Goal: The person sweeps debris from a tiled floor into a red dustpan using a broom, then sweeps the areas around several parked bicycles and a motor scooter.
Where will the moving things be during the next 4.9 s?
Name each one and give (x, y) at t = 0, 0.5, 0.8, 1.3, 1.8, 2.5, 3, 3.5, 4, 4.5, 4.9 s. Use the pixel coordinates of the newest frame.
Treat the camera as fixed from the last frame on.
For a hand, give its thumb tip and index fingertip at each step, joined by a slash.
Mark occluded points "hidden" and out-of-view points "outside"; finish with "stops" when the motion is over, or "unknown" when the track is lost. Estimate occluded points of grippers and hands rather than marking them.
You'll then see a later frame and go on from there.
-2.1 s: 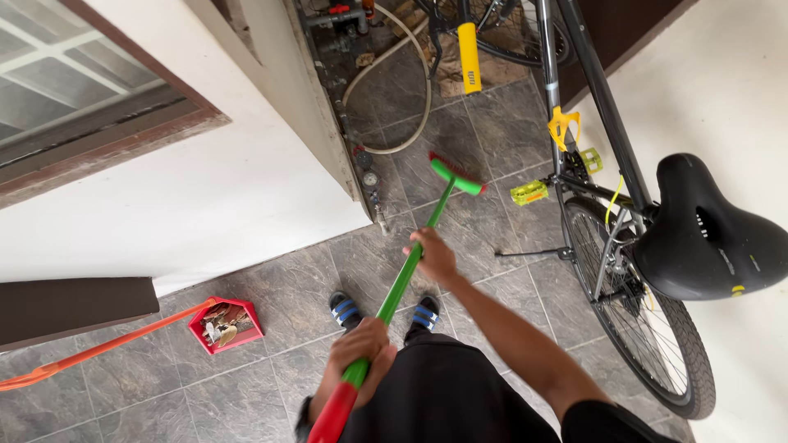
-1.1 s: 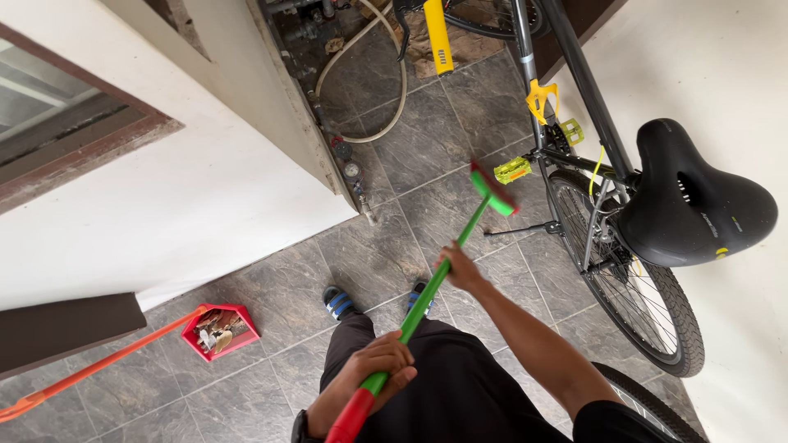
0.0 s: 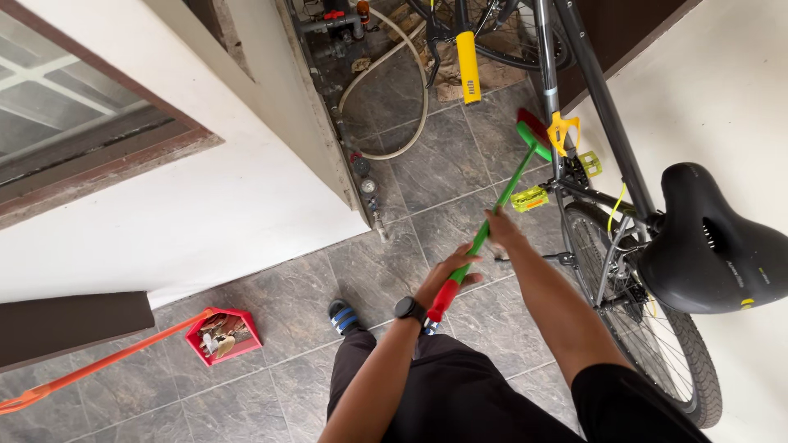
green broom with red bristles and grip: (488, 226) (386, 288) (352, 325) (446, 232) (452, 254) (378, 327) (390, 333) (378, 350) (496, 306) (429, 328) (442, 332)
left hand: (480, 280)/(481, 261) (355, 325)/(353, 336) (297, 399)/(283, 421) (422, 285)/(423, 267) (436, 290)/(433, 284) (323, 400)/(325, 388) (362, 408)/(358, 398) outside/(324, 434) (477, 369)/(473, 364) (418, 407)/(413, 402) (419, 404)/(414, 402)
right hand: (470, 228)/(483, 215) (382, 291)/(383, 279) (345, 311)/(361, 319) (441, 222)/(453, 209) (453, 254)/(450, 237) (380, 305)/(392, 305) (389, 307)/(401, 302) (379, 322)/(391, 320) (482, 297)/(493, 280) (412, 310)/(423, 308) (431, 310)/(444, 309)

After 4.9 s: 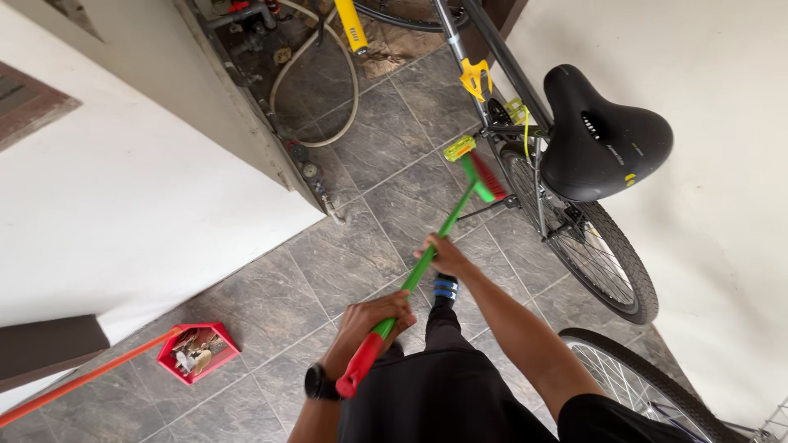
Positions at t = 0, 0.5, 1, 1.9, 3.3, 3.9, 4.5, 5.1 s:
green broom with red bristles and grip: (425, 261) (335, 320) (377, 332) (373, 364) (452, 342) (399, 325) (418, 281) (470, 236)
left hand: (409, 316)/(405, 317) (312, 421)/(300, 424) (375, 439)/outside outside outside outside (434, 396)/(414, 408) (497, 305)/(482, 312)
right hand: (414, 253)/(427, 250) (323, 319)/(337, 318) (369, 324)/(381, 315) (370, 362)/(367, 351) (446, 328)/(453, 323) (392, 309)/(397, 308) (401, 275)/(407, 274) (436, 236)/(444, 237)

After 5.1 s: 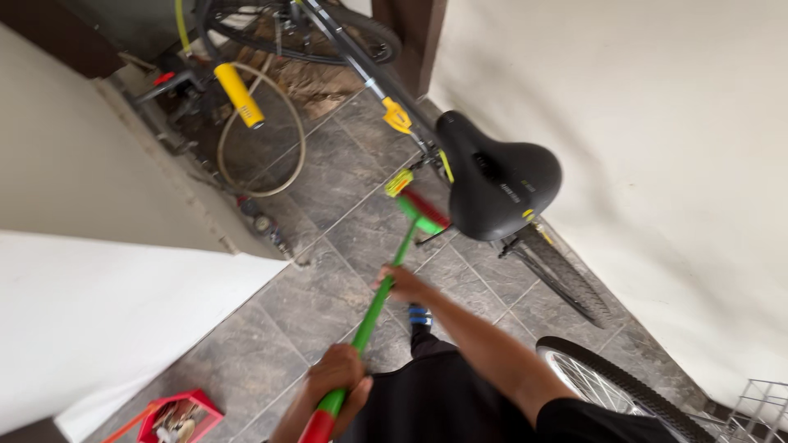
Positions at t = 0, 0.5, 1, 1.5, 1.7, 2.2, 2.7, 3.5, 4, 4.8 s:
green broom with red bristles and grip: (383, 293) (341, 241) (283, 224) (250, 174) (277, 147) (208, 151) (312, 187) (301, 167) (293, 173) (326, 232)
left hand: (371, 380)/(353, 391) (297, 332)/(278, 347) (212, 298)/(176, 301) (155, 245)/(123, 243) (222, 184)/(218, 181) (138, 172)/(114, 180) (282, 234)/(288, 218) (262, 199)/(259, 199) (247, 191)/(250, 187) (277, 278)/(276, 270)
right hand: (370, 288)/(381, 287) (338, 242)/(346, 238) (289, 226)/(303, 229) (268, 178)/(280, 175) (285, 159)/(302, 143) (222, 162)/(234, 161) (313, 199)/(318, 174) (300, 165)/(313, 157) (294, 185)/(310, 180) (332, 234)/(332, 221)

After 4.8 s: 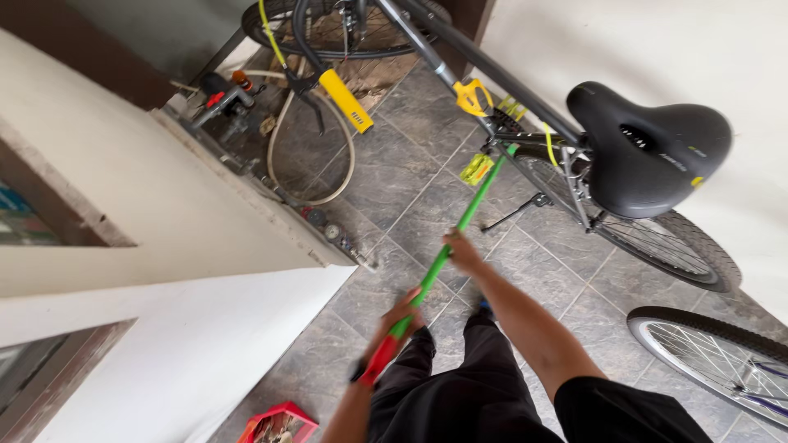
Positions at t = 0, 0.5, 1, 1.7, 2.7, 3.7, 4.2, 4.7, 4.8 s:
green broom with red bristles and grip: (443, 255) (437, 318) (462, 289) (356, 364) (484, 410) outside outside outside outside
left hand: (423, 320)/(419, 313) (423, 407)/(409, 402) (438, 353)/(436, 352) outside outside outside outside outside outside
right hand: (440, 252)/(437, 239) (421, 310)/(435, 304) (456, 282)/(455, 267) (345, 352)/(360, 348) (459, 395)/(465, 383) (493, 417)/(503, 413) outside outside outside

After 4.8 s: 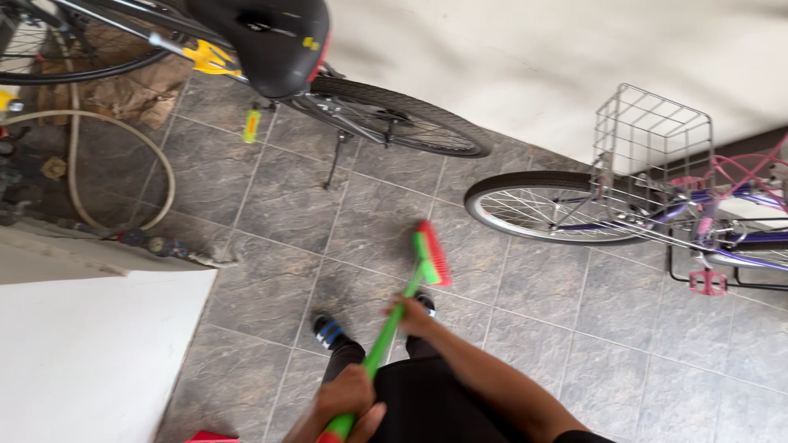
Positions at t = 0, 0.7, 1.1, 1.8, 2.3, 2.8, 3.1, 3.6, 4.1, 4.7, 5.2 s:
green broom with red bristles and grip: (394, 319) (486, 306) (412, 293) (360, 246) (333, 216) (356, 173) (359, 131) (362, 157) (321, 233) (335, 234) (372, 202)
left hand: (380, 408)/(359, 414) (468, 370)/(453, 373) (408, 386)/(383, 400) (338, 315)/(320, 323) (277, 274)/(259, 290) (341, 200)/(333, 222) (354, 153)/(352, 169) (349, 186)/(341, 201) (329, 289)/(312, 301) (323, 291)/(304, 313) (346, 269)/(342, 278)
right hand: (378, 313)/(386, 310) (470, 297)/(480, 292) (394, 292)/(404, 288) (356, 248)/(365, 239) (341, 230)/(348, 223) (355, 192)/(363, 186) (356, 157)/(359, 147) (361, 179)/(365, 170) (330, 256)/(337, 246) (337, 254)/(345, 246) (382, 219)/(388, 211)

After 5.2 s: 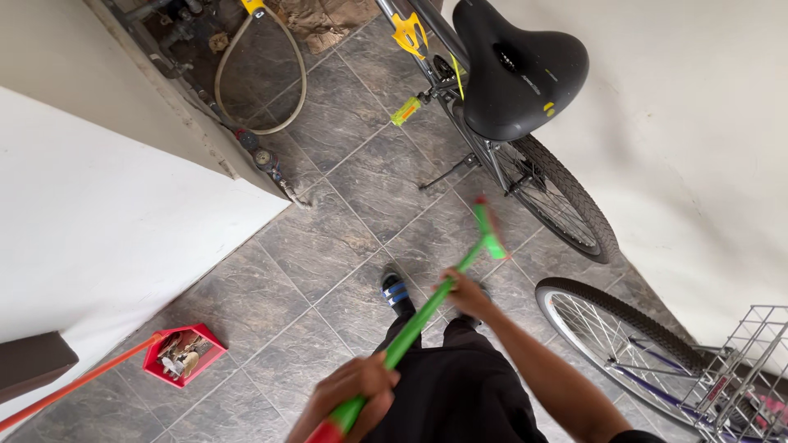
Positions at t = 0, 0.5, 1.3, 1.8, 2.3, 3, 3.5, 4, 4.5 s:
green broom with red bristles and grip: (440, 294) (385, 321) (408, 363) (474, 439) outside outside outside outside (385, 442)
left hand: (391, 394)/(381, 396) outside outside outside outside outside outside outside outside
right hand: (430, 290)/(440, 285) (379, 321)/(387, 310) (396, 353)/(410, 344) (451, 397)/(463, 393) (435, 416)/(448, 417) (372, 391)/(384, 393) (416, 416)/(429, 405) (362, 409)/(373, 399) (386, 395)/(387, 378)

